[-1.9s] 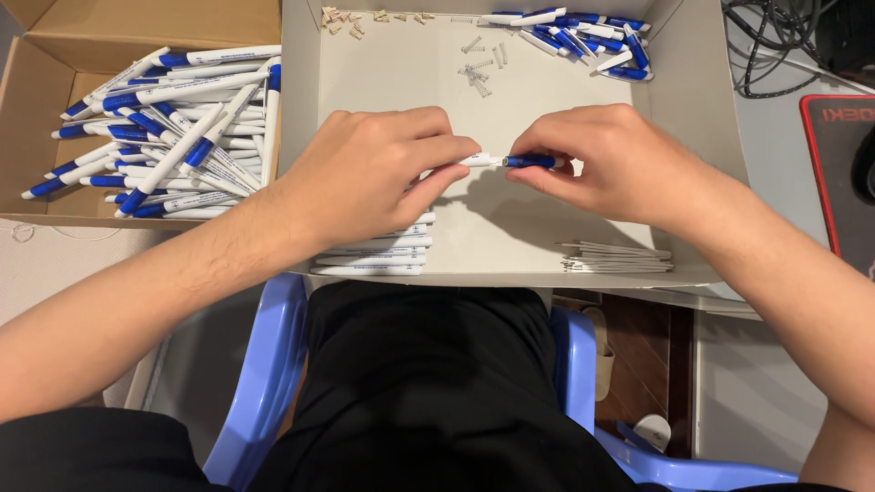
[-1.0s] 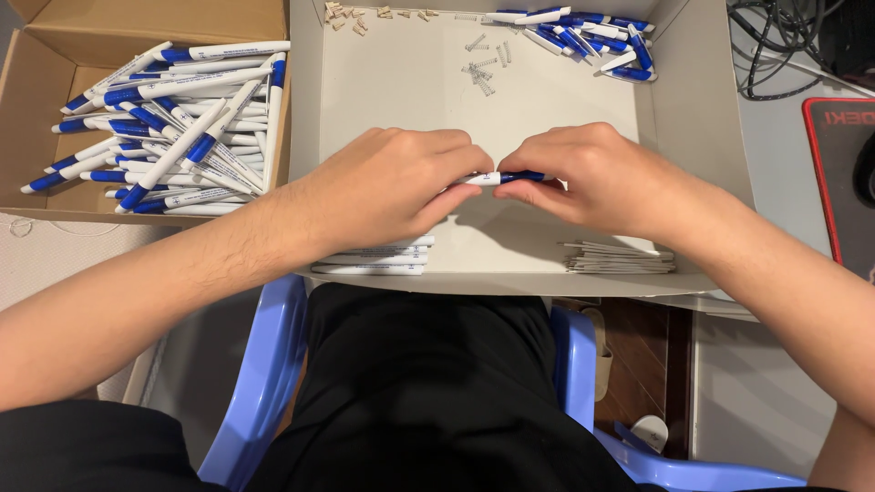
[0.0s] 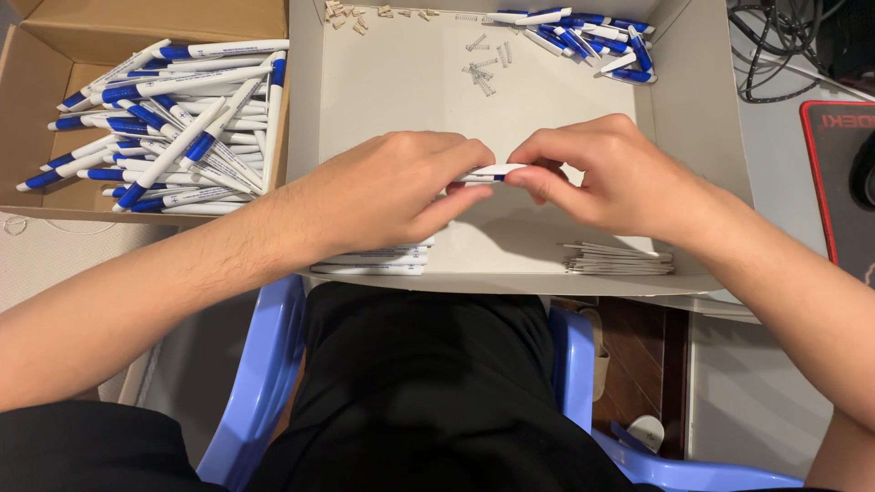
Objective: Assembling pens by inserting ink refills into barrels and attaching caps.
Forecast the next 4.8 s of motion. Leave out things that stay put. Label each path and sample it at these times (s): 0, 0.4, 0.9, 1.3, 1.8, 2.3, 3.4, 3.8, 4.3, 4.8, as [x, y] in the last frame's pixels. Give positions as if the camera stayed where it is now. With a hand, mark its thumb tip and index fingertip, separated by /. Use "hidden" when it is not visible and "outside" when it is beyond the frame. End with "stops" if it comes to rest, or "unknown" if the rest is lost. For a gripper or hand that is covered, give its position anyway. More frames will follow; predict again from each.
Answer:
left hand: [482, 195]/[474, 184] [480, 191]/[485, 172] [482, 197]/[494, 159] [480, 179]/[485, 170] [480, 195]/[491, 158] [480, 178]/[473, 179] [486, 186]/[466, 184] [484, 197]/[481, 181] [489, 196]/[468, 187] [483, 189]/[494, 162]
right hand: [512, 179]/[518, 184] [515, 166]/[549, 198] [520, 182]/[527, 187] [516, 190]/[510, 164] [524, 172]/[522, 172] [518, 194]/[515, 159] [521, 185]/[520, 168] [526, 170]/[550, 205] [529, 173]/[538, 198] [519, 180]/[546, 185]

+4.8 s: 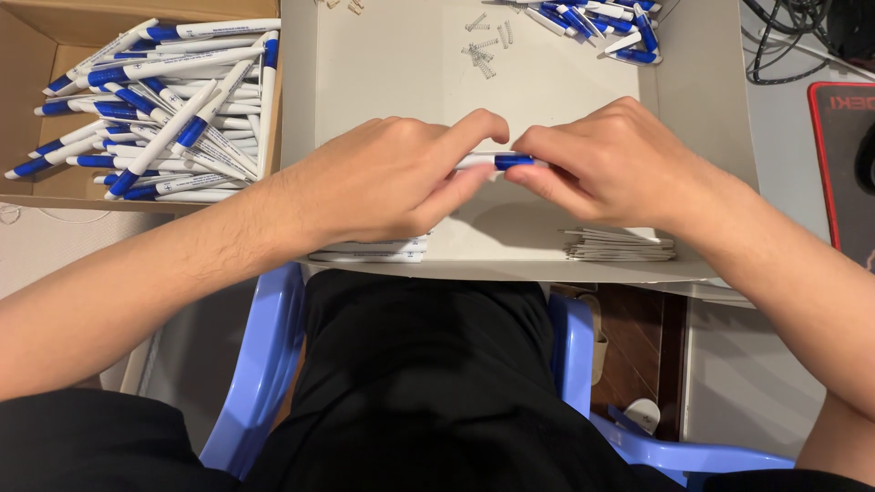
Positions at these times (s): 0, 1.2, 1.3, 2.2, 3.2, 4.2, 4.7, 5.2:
white pen barrel: [472, 161] hidden hidden [181, 125] [249, 180] stops
blue pen cap with white clip: [514, 161] hidden hidden [151, 42] [209, 147] stops
thin white ink refill: hidden hidden hidden hidden [588, 176] [564, 114] [588, 64] [528, 106]
right hand: [520, 165]/[548, 170] [542, 119]/[546, 145] [552, 111]/[560, 137] [627, 226]/[637, 219] [627, 191]/[643, 197] [602, 133]/[580, 122] [606, 71]/[597, 70] [554, 105]/[542, 107]

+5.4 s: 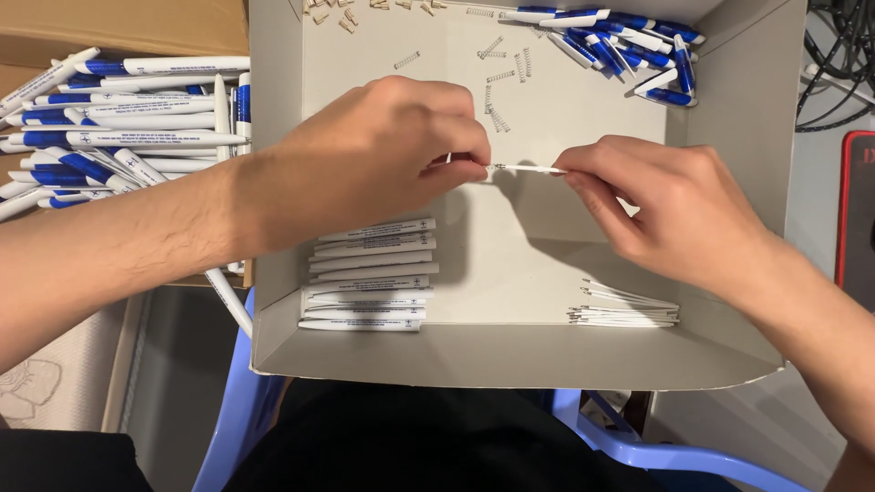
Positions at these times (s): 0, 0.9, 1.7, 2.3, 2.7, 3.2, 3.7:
thin white ink refill: [547, 169] [540, 179] [546, 166] [546, 170] [545, 175] [549, 176] [550, 191]
small metal spring: [498, 167] [531, 175] [522, 152] [522, 159] [520, 165] [522, 168] [519, 191]
white pen barrel: [383, 228] [383, 228] [383, 228] [383, 228] [383, 228] [410, 211] [439, 181]
left hand: [472, 168]/[468, 188] [515, 152]/[473, 178] [436, 74]/[421, 62] [389, 109]/[378, 114] [393, 199]/[362, 212] [377, 207]/[362, 218] [428, 195]/[424, 183]
right hand: [581, 174]/[567, 172] [568, 187]/[548, 187] [566, 178]/[555, 169] [563, 182]/[556, 173] [561, 186]/[557, 180] [564, 186]/[559, 182] [560, 196]/[550, 196]

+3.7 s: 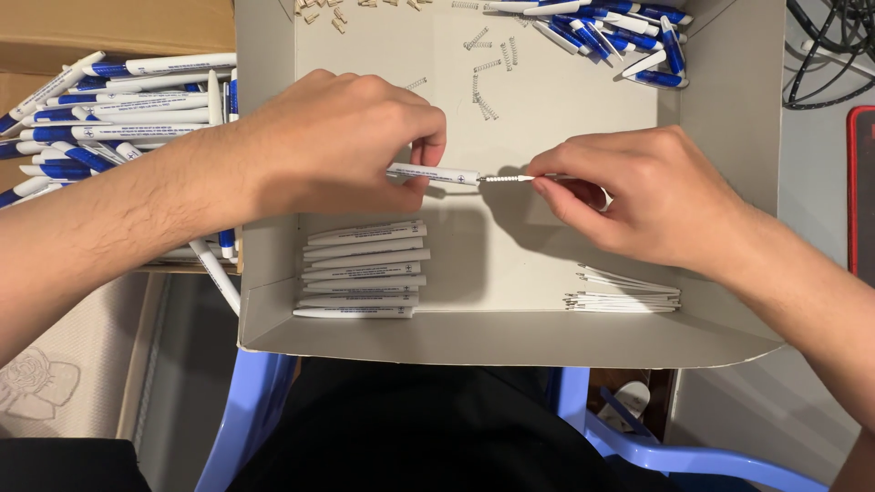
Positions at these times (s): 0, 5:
white pen barrel: [427, 174] [370, 189]
left hand: [413, 186]/[410, 174] [441, 180]/[435, 190]
right hand: [543, 182]/[534, 182] [539, 154]/[526, 169]

